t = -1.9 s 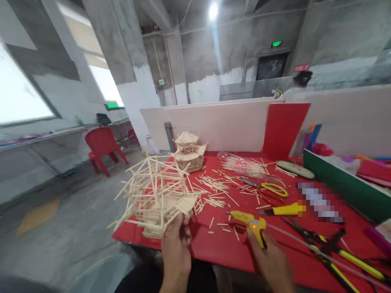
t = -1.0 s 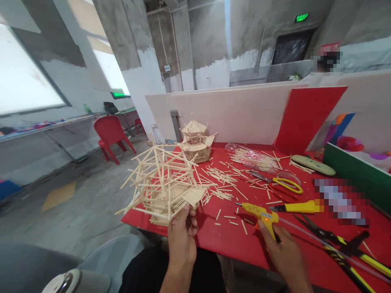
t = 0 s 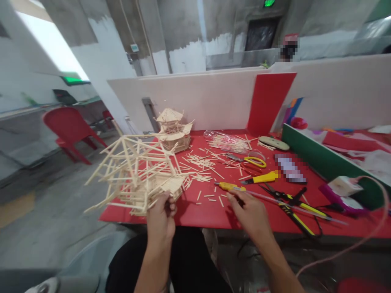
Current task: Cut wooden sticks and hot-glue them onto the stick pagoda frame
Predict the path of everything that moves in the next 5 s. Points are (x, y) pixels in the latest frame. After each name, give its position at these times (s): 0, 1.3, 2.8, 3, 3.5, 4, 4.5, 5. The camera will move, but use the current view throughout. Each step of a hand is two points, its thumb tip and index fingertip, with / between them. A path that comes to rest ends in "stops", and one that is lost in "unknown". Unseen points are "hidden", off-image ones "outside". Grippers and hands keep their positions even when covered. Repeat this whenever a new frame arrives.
scissors with red and yellow handles: (246, 161) (246, 161) (246, 161) (246, 161) (246, 161) (245, 178) (244, 205) (205, 248)
short wooden stick: hidden (182, 210) (182, 218) (182, 220) (187, 218) (195, 197) (195, 194) (182, 220)
left hand: (170, 191)/(167, 196) (189, 212)/(185, 211) (189, 219)/(187, 222) (187, 220)/(187, 224) (193, 217)/(191, 223) (195, 198)/(194, 204) (197, 197)/(197, 197) (188, 221)/(188, 224)
right hand: (228, 195)/(227, 192) (306, 206)/(303, 202) (285, 211)/(297, 203) (286, 212)/(304, 205) (282, 208)/(295, 205) unknown

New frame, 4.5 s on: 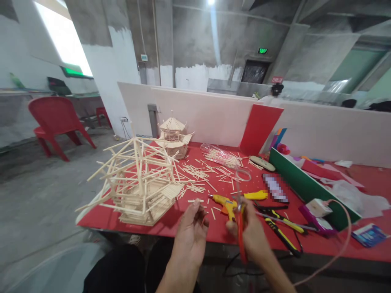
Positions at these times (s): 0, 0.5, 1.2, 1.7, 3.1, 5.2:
scissors with red and yellow handles: (239, 216) (203, 252) (201, 267) (208, 282) (205, 279) (201, 272)
short wooden stick: (195, 201) (183, 223) (179, 238) (185, 257) (180, 257) hidden
left hand: (197, 203)/(196, 204) (188, 225)/(188, 228) (184, 241)/(183, 241) (195, 261)/(193, 258) (188, 256)/(186, 262) unknown
right hand: (229, 215)/(239, 194) (206, 265)/(203, 233) (203, 280)/(198, 245) outside/(200, 255) (213, 291)/(201, 254) (204, 283)/(198, 247)

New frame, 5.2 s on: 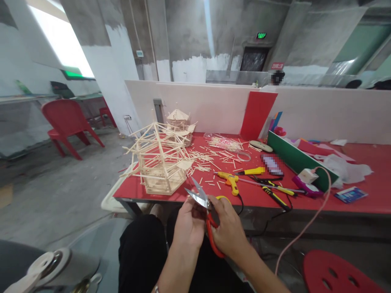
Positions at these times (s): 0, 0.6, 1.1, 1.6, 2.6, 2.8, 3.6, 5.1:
scissors with red and yellow handles: (210, 212) (210, 217) (211, 217) (211, 215) (213, 217) (213, 213) (215, 218) (223, 155)
short wooden stick: hidden (191, 195) (190, 195) (191, 200) (193, 196) (192, 200) (197, 197) (188, 173)
right hand: (213, 220)/(207, 198) (215, 225)/(206, 202) (211, 224)/(205, 202) (214, 225)/(206, 201) (216, 222)/(207, 202) (217, 221)/(210, 200) (219, 224)/(209, 204) (233, 186)/(235, 186)

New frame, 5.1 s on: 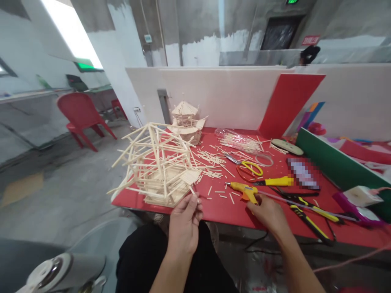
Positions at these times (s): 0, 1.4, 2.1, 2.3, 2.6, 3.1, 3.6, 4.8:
yellow hot glue gun: (247, 192) (211, 170) (207, 170) (207, 170) (207, 169) (210, 171) (216, 175) (245, 200)
short wooden stick: (193, 191) (185, 181) (183, 182) (183, 182) (183, 183) (183, 182) (185, 184) hidden
left hand: (198, 197)/(197, 194) (185, 182)/(187, 187) (186, 183)/(186, 189) (187, 184)/(187, 189) (187, 183)/(187, 189) (187, 183)/(186, 188) (187, 182)/(187, 188) (184, 181)/(189, 189)
right hand: (250, 201)/(252, 199) (209, 180)/(220, 172) (208, 179)/(215, 172) (209, 179)/(215, 173) (209, 179)/(214, 173) (213, 181)/(218, 175) (218, 184)/(224, 177) (242, 213)/(246, 214)

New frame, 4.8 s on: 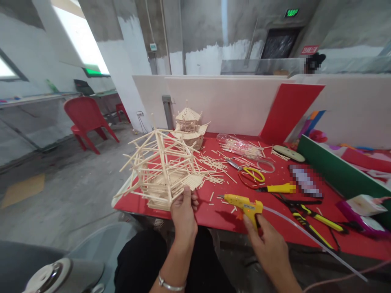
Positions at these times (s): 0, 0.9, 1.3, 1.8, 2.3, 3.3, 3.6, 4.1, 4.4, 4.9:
yellow hot glue gun: (248, 207) (258, 206) (261, 210) stops
short wooden stick: (211, 196) (211, 196) (211, 196) (211, 196) (211, 196) (209, 193) (196, 204) (192, 198) (188, 195) hidden
left hand: (188, 186)/(193, 194) (186, 184)/(184, 189) (186, 185)/(183, 190) (187, 187)/(187, 195) (208, 206)/(207, 224) (201, 202)/(201, 202) (196, 199)/(197, 202) (191, 195)/(190, 197) (187, 189)/(187, 197) (186, 187)/(191, 197)
right hand: (246, 219)/(249, 221) (241, 206)/(240, 203) (197, 195)/(196, 196) (200, 198)/(198, 200) (224, 210)/(221, 210) (212, 193)/(212, 195) (200, 209)/(197, 207) (198, 203)/(196, 202) (199, 207)/(197, 207) (202, 206)/(199, 206)

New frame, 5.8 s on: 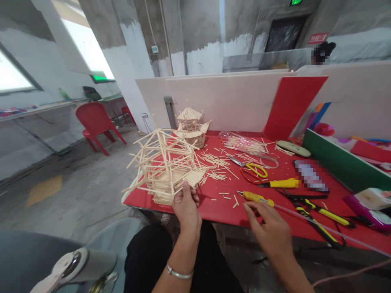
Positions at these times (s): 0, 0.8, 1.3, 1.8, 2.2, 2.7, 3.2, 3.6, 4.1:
yellow hot glue gun: (261, 202) (261, 203) (266, 196) (257, 197) (257, 197) (252, 197) stops
left hand: (187, 181)/(192, 190) (187, 180)/(191, 190) (187, 181)/(191, 190) (187, 181)/(192, 191) (189, 186)/(190, 192) (182, 199)/(178, 196) (179, 198)/(175, 199) stops
right hand: (248, 209)/(246, 205) (260, 212)/(266, 213) (264, 209)/(268, 206) (256, 211)/(257, 204) (255, 212)/(256, 205) (256, 208)/(262, 201) (215, 209)/(209, 201) (211, 210)/(205, 204) (209, 210)/(204, 205)

